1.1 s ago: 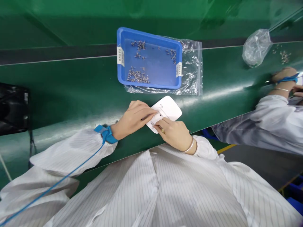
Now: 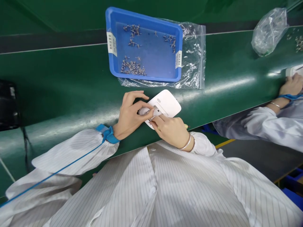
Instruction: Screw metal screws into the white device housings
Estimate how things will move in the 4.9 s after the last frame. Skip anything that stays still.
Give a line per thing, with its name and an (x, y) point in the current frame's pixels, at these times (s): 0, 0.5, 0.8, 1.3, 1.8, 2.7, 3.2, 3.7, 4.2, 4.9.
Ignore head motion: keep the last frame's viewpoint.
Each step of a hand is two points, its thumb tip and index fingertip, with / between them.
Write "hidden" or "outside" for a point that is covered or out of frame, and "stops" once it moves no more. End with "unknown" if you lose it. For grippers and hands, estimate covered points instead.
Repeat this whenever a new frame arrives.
white device housing: (162, 109) (162, 109) (163, 107) (159, 114) (156, 115) (159, 113) (162, 118) outside outside outside
small yellow screwdriver: hidden hidden (187, 126) (159, 104) (153, 102) (155, 111) (187, 92) (189, 100) (190, 100) hidden
left hand: (153, 108)/(151, 108) (154, 107)/(153, 106) (156, 106)/(158, 96) (160, 110)/(166, 96) (158, 107)/(166, 99) (157, 110)/(165, 94) (165, 130)/(173, 109) outside (142, 40)/(135, 41) (145, 89)/(142, 83)
right hand: (152, 122)/(156, 123) (151, 122)/(157, 123) (152, 125)/(156, 122) (196, 56)/(157, 89) (182, 45)/(166, 83) (157, 142)/(165, 138) (181, 87)/(184, 94) (175, 89)/(178, 96) (175, 89)/(177, 95) (216, 96)/(233, 88)

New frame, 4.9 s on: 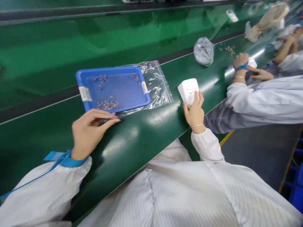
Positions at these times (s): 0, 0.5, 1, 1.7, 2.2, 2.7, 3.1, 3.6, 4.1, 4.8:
white device housing: (189, 92) (142, 133) (139, 134) (140, 133) (138, 134) (139, 134) (139, 135) (142, 133) (75, 103) outside
small yellow screwdriver: hidden hidden (158, 151) (158, 151) (117, 134) (112, 134) (130, 129) (150, 124) (158, 120) (156, 119)
left hand: (120, 120)/(115, 116) (132, 140)/(133, 139) (128, 135)/(129, 135) (130, 133)/(130, 123) (128, 133)/(131, 122) (128, 132)/(133, 121) (127, 134)/(131, 121) (138, 140)/(130, 120) (95, 118)/(63, 97) (105, 93)/(107, 93)
right hand: (185, 104)/(195, 94) (135, 159)/(130, 144) (132, 162)/(125, 148) (132, 164)/(123, 150) (114, 104)/(126, 123) (103, 92)/(116, 119) unknown

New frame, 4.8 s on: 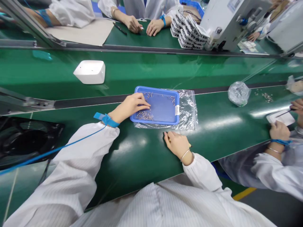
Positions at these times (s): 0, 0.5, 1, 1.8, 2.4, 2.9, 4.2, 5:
white device housing: (280, 118) (280, 118) (280, 118) (280, 118) (226, 123) (154, 159) (136, 155) (138, 155)
small yellow screwdriver: (178, 140) (172, 144) (165, 149) (172, 144) hidden hidden hidden hidden
left hand: (150, 106)/(149, 106) (148, 104)/(148, 105) (158, 141)/(160, 138) (159, 146)/(157, 143) (158, 144)/(157, 146) (160, 148)/(160, 147) (153, 143)/(156, 137) (135, 148)/(141, 142)
right hand: (166, 134)/(169, 139) (166, 134)/(171, 139) (156, 145)/(159, 146) (159, 143)/(161, 145) (216, 128)/(228, 125) (155, 169)/(151, 155) (149, 168)/(142, 157) (151, 164)/(150, 149)

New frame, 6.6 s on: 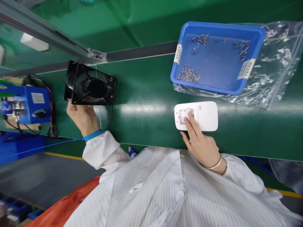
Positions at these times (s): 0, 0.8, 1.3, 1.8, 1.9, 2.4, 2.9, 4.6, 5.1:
small yellow screwdriver: hidden hidden (218, 146) (218, 147) (218, 147) (220, 146) (219, 147) hidden (215, 135)
black square cooling fan: (92, 84) (92, 86) (91, 86) (91, 85) (91, 84) (91, 84) (90, 84) (100, 86) (100, 86)
right hand: (185, 133)/(185, 118) (186, 134)/(183, 119) (186, 133)/(184, 119) (186, 133)/(184, 119) (186, 133)/(184, 119) (186, 132)/(184, 119) (187, 132)/(184, 119) (191, 132)/(187, 119) (196, 121)/(204, 133)

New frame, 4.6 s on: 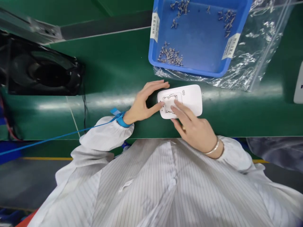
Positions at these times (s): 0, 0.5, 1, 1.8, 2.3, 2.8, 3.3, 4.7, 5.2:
small yellow screwdriver: hidden (195, 122) (228, 128) (179, 126) (180, 120) (179, 119) (180, 120) hidden hidden
black square cooling fan: (43, 69) (43, 69) (43, 69) (43, 69) (3, 63) (16, 64) outside hidden hidden
left hand: (168, 106)/(173, 86) (176, 99)/(181, 84) (178, 98)/(183, 87) (25, 104)/(20, 100) (69, 92)/(61, 88) (63, 91)/(58, 88) (9, 78)/outside unknown
right hand: (176, 120)/(171, 107) (174, 108)/(187, 121) (184, 121)/(191, 119) (166, 119)/(172, 119) (168, 114)/(173, 115) (167, 114)/(173, 115) stops

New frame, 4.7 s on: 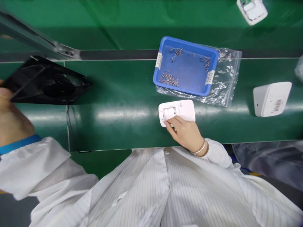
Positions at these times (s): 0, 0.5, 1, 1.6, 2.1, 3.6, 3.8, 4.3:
right hand: (166, 124)/(168, 124) (165, 124)/(168, 124) (164, 129)/(167, 125) (166, 129)/(165, 126) stops

